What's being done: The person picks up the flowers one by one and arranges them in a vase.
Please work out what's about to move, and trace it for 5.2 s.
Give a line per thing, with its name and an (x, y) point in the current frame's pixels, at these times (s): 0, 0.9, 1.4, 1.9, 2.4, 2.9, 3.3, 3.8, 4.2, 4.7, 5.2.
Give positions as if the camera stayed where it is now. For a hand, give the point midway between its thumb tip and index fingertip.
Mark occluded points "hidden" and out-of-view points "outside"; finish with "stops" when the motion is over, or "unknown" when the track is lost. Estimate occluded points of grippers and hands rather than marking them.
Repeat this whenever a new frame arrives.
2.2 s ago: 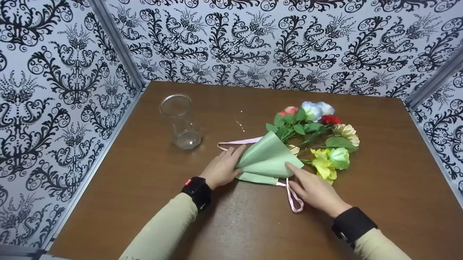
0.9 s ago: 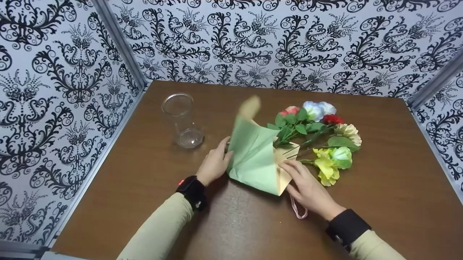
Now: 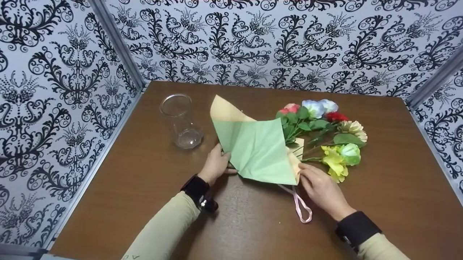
green and cream wrapping paper: (259, 147) (268, 142) (265, 150) (272, 151) (273, 157) (270, 160) (266, 158) (262, 154) (262, 153) (265, 163) (265, 167)
green and white rose: (349, 154) (358, 150) (359, 150) (359, 150) (359, 150) (359, 150) (359, 150) (361, 150) stops
yellow flower: (334, 162) (345, 161) (345, 161) (345, 161) (345, 161) (345, 161) (345, 161) (347, 159) stops
left hand: (233, 152) (246, 154) (239, 148) (258, 151) (254, 157) (246, 162) (234, 167) (213, 159) (216, 178) (214, 191) (226, 191)
right hand: (301, 177) (296, 173) (278, 177) (264, 188) (266, 201) (274, 208) (276, 206) (285, 193) (292, 192) (286, 209) (293, 202)

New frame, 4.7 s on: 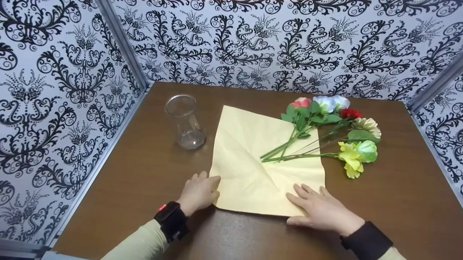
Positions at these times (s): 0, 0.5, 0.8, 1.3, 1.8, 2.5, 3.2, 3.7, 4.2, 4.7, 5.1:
green and cream wrapping paper: (268, 164) (268, 168) (268, 167) (274, 162) (276, 159) (279, 163) stops
clear glass vase: (186, 123) (186, 123) (186, 123) (186, 123) (186, 123) (186, 123) (186, 124) (188, 124) (202, 129) (210, 133) (213, 135)
yellow flower: (351, 160) (351, 160) (351, 160) (354, 157) (357, 148) stops
left hand: (217, 191) (228, 192) (230, 193) (238, 190) (241, 187) (216, 157) (187, 123) (190, 122) (203, 127) (211, 133) (214, 135)
right hand: (289, 209) (295, 203) (297, 200) (305, 190) (307, 188) (309, 190) (311, 192) unknown

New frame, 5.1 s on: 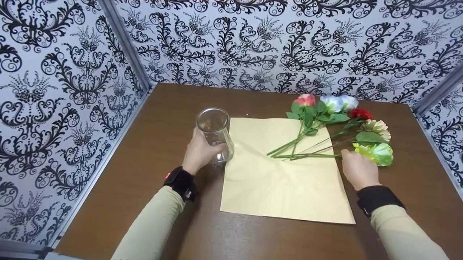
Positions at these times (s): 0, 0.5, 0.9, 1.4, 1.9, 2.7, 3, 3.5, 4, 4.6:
green and white rose: (381, 155) (381, 154) (382, 154) (386, 162) (392, 154) (390, 134) (388, 137) (391, 143) (394, 132) (404, 106)
right hand: (348, 160) (350, 157) (350, 159) (352, 159) (352, 152) (352, 142) (351, 143) (356, 147) (354, 139) (358, 115)

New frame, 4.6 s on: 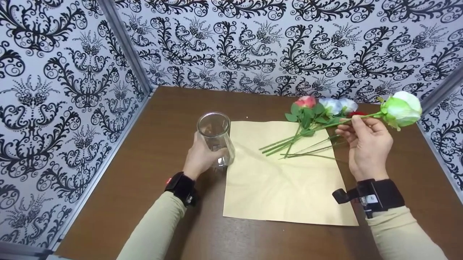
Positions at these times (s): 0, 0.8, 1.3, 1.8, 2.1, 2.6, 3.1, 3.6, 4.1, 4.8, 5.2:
green and white rose: (401, 110) (399, 99) (368, 91) (329, 95) (308, 99) (288, 103) (273, 107) (268, 102) stops
right hand: (356, 118) (350, 100) (319, 100) (286, 111) (270, 118) (254, 122) (242, 123) (243, 127) (253, 125) (292, 128) (311, 131)

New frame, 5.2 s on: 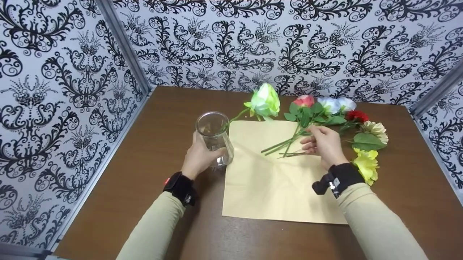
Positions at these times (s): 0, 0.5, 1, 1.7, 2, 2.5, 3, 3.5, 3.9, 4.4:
yellow flower: (367, 166) (367, 166) (367, 166) (374, 163) (373, 165) (374, 165) (376, 159) (384, 149) (386, 135) (376, 119)
right hand: (309, 130) (330, 137) (342, 146) (344, 160) (346, 162) (346, 162) (352, 155) (356, 146) (359, 138) (353, 124)

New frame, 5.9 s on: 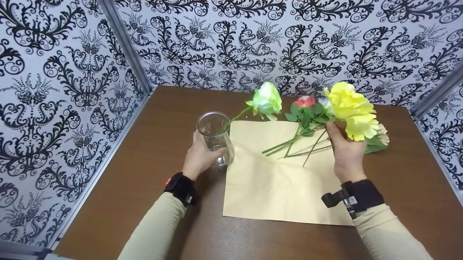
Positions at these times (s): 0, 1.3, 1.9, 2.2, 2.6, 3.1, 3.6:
yellow flower: (352, 110) (387, 105) (361, 94) (346, 92) (316, 95) (289, 104) (276, 107)
right hand: (335, 122) (347, 108) (319, 100) (306, 100) (280, 101) (257, 115) (248, 119)

